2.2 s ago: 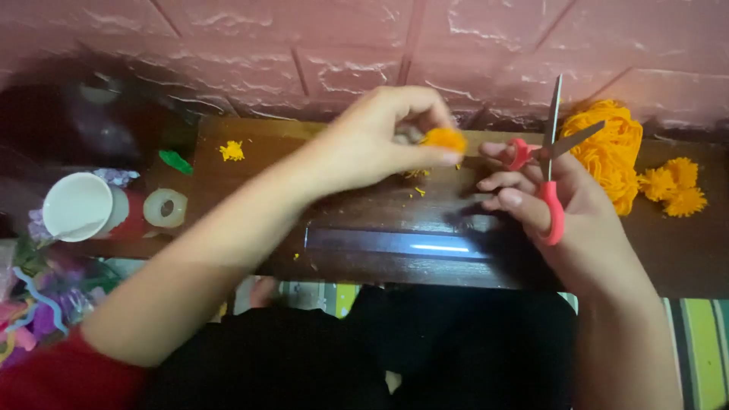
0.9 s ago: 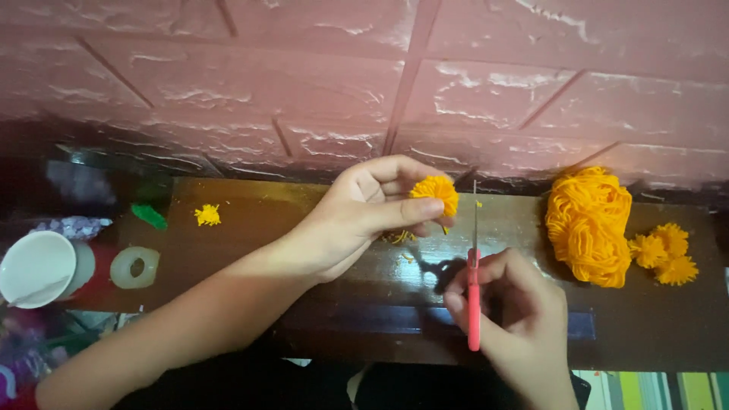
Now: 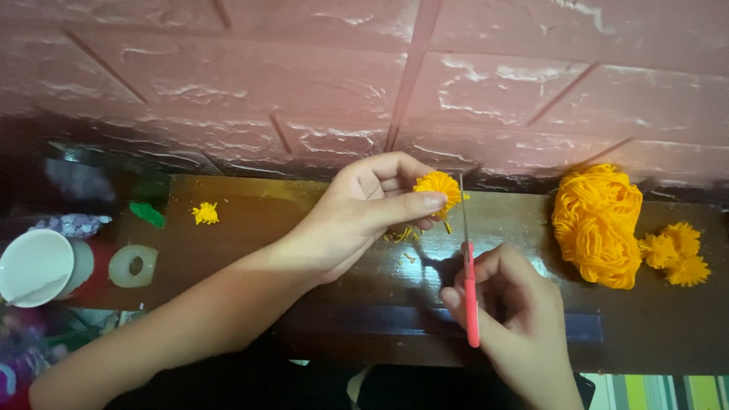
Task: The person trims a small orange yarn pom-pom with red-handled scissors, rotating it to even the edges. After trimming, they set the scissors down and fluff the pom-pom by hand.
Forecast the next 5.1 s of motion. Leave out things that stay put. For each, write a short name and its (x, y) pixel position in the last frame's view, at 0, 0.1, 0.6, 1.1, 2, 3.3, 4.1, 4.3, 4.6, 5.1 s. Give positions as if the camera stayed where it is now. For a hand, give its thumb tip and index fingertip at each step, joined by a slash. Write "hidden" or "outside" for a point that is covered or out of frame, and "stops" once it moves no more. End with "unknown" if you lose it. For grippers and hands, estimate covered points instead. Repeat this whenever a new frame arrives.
small orange yarn pom-pom: (437, 192) (436, 194) (428, 197) (432, 194) (426, 192) (415, 188) (414, 183) (414, 177) (417, 176) (422, 188)
red-handled scissors: (468, 255) (467, 253) (481, 254) (459, 245) (449, 246) stops
left hand: (440, 204)/(436, 190) (439, 206)/(426, 190) (439, 204)/(417, 193) (442, 200)/(436, 181) (436, 199)/(427, 171) (431, 195)/(420, 162) (426, 188)/(417, 158) (425, 182)/(418, 157) (424, 178)/(415, 159) (432, 195)/(421, 166)
right hand: (445, 296)/(476, 299) (445, 295)/(477, 299) (452, 290)/(481, 291) (427, 284)/(465, 288) (419, 284)/(457, 288) stops

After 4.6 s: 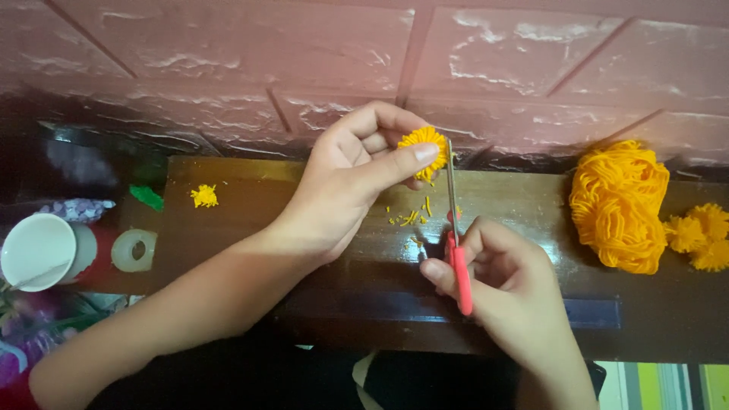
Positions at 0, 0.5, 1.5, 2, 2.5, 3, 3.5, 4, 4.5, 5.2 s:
small orange yarn pom-pom: (424, 150) (429, 164) (421, 159) (427, 168) (427, 170) (425, 167) (427, 170) (440, 163) (442, 158) (446, 166)
red-handled scissors: (453, 223) (455, 228) (452, 224) (454, 229) (455, 228) (454, 227) (456, 229) (488, 229) (511, 214) (517, 218)
left hand: (431, 153)/(422, 133) (440, 171)/(428, 140) (431, 162)/(417, 130) (437, 175)/(420, 132) (438, 178)/(418, 132) (437, 175)/(415, 132) (439, 175)/(415, 133) (442, 171)/(428, 134) (445, 178)/(433, 135) (451, 186)/(460, 139)
right hand: (426, 269)/(468, 278) (426, 270)/(468, 277) (424, 270)/(469, 279) (425, 273)/(470, 281) (427, 272)/(471, 280) (428, 272)/(471, 280) (428, 273)/(472, 281) (463, 274)/(469, 275) (479, 248)/(475, 254) (473, 253)/(467, 249)

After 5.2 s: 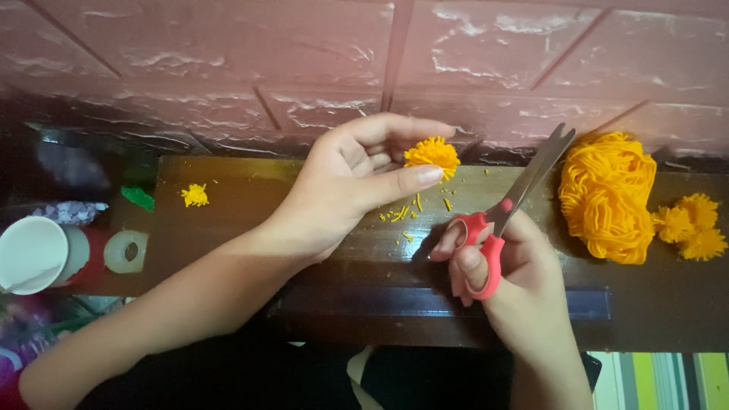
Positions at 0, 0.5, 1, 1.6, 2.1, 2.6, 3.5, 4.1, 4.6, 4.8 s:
small orange yarn pom-pom: (432, 159) (428, 167) (426, 164) (422, 156) (426, 163) (422, 165) (416, 155) (413, 153) stops
red-handled scissors: (503, 211) (499, 213) (478, 225) (479, 215) (458, 220) (448, 216) (445, 213) stops
left hand: (436, 179)/(446, 133) (440, 178)/(448, 152) (439, 181)/(440, 141) (434, 175)/(420, 157) (436, 179)/(435, 162) (433, 181)/(426, 165) (431, 173)/(422, 156) (428, 172)/(424, 154) (426, 166)/(421, 152) (426, 163)/(421, 150)
right hand: (461, 246)/(456, 242) (457, 251)/(455, 241) (428, 263)/(458, 265) (440, 253)/(478, 261) (422, 260)/(460, 261) (414, 259)/(458, 263) (412, 252)/(461, 260) stops

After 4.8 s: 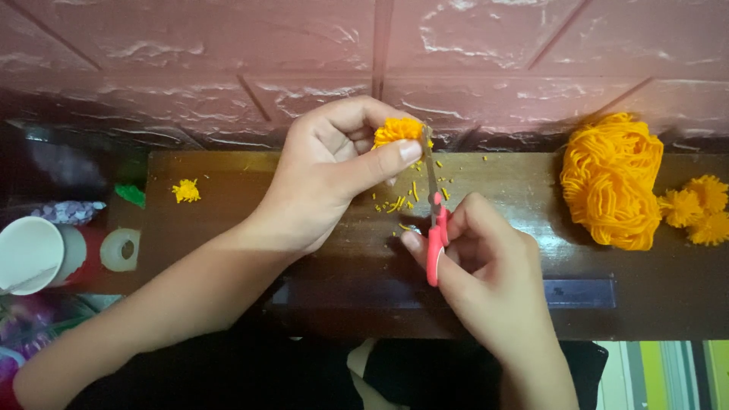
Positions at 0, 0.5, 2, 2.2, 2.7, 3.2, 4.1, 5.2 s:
small orange yarn pom-pom: (399, 134) (395, 129) (398, 133) (398, 133) (402, 139) (419, 146) (418, 155) (419, 153)
red-handled scissors: (435, 202) (433, 202) (435, 204) (435, 203) (436, 203) (466, 204) (446, 202) (469, 202)
left hand: (415, 150)/(410, 135) (413, 144)/(407, 130) (416, 146)/(415, 136) (416, 147)/(415, 135) (419, 154)/(416, 144) (425, 155)/(435, 132) (427, 161)/(431, 147) (430, 158)/(436, 140)
right hand: (407, 244)/(456, 254) (404, 245)/(458, 258) (406, 246)/(460, 259) (404, 245)/(460, 260) (406, 244)/(463, 259) (427, 241)/(467, 246) (412, 247)/(457, 248) (430, 237)/(467, 244)

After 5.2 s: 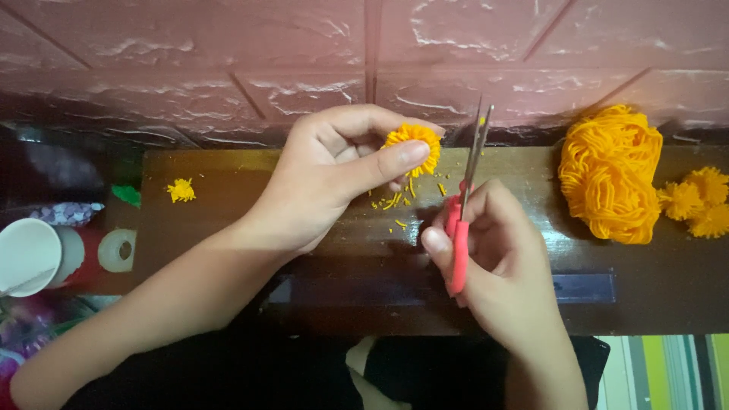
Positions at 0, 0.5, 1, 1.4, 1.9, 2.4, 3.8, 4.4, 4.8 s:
red-handled scissors: (464, 197) (442, 196) (441, 195) (440, 193) (456, 196) (442, 194) (444, 196) (439, 196) (436, 195)
left hand: (423, 152)/(429, 134) (424, 170)/(422, 148) (423, 171)/(415, 151) (420, 161)/(411, 152) (423, 160)/(425, 144) (426, 170)/(415, 149) (422, 153)/(421, 141) (419, 154)/(413, 136) (416, 145)/(407, 123)
right hand: (425, 233)/(462, 240) (410, 242)/(454, 244) (408, 240)/(453, 245) (408, 238)/(459, 247) (418, 238)/(456, 242) (409, 240)/(455, 245) stops

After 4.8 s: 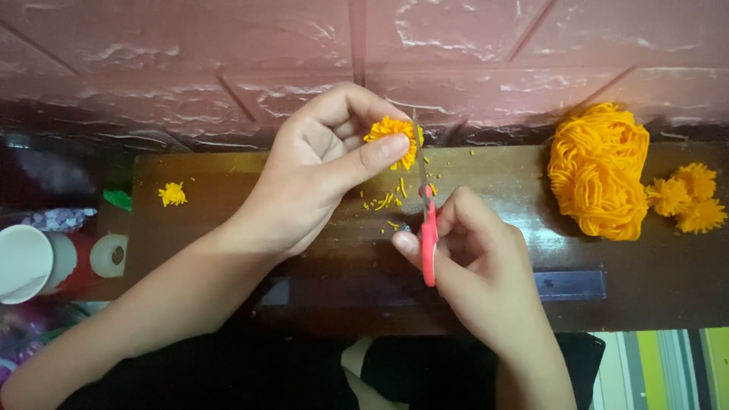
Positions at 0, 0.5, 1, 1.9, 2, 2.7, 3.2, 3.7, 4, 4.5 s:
red-handled scissors: (426, 195) (427, 196) (429, 193) (467, 189) (462, 196) (435, 201) (430, 197) stops
left hand: (403, 146)/(394, 124) (404, 150)/(395, 132) (405, 151)/(396, 135) (406, 153)/(411, 126) (407, 158)/(414, 125) (407, 158)/(413, 131) (408, 163)/(397, 139) (406, 162)/(396, 139) (401, 156)/(394, 132) (396, 148)/(389, 123)
right hand: (397, 241)/(450, 253) (395, 243)/(448, 252) (400, 237)/(455, 253) (430, 227)/(467, 248) (424, 236)/(453, 243) (402, 246)/(442, 242) (398, 243)/(443, 246) (398, 241)/(447, 249) stops

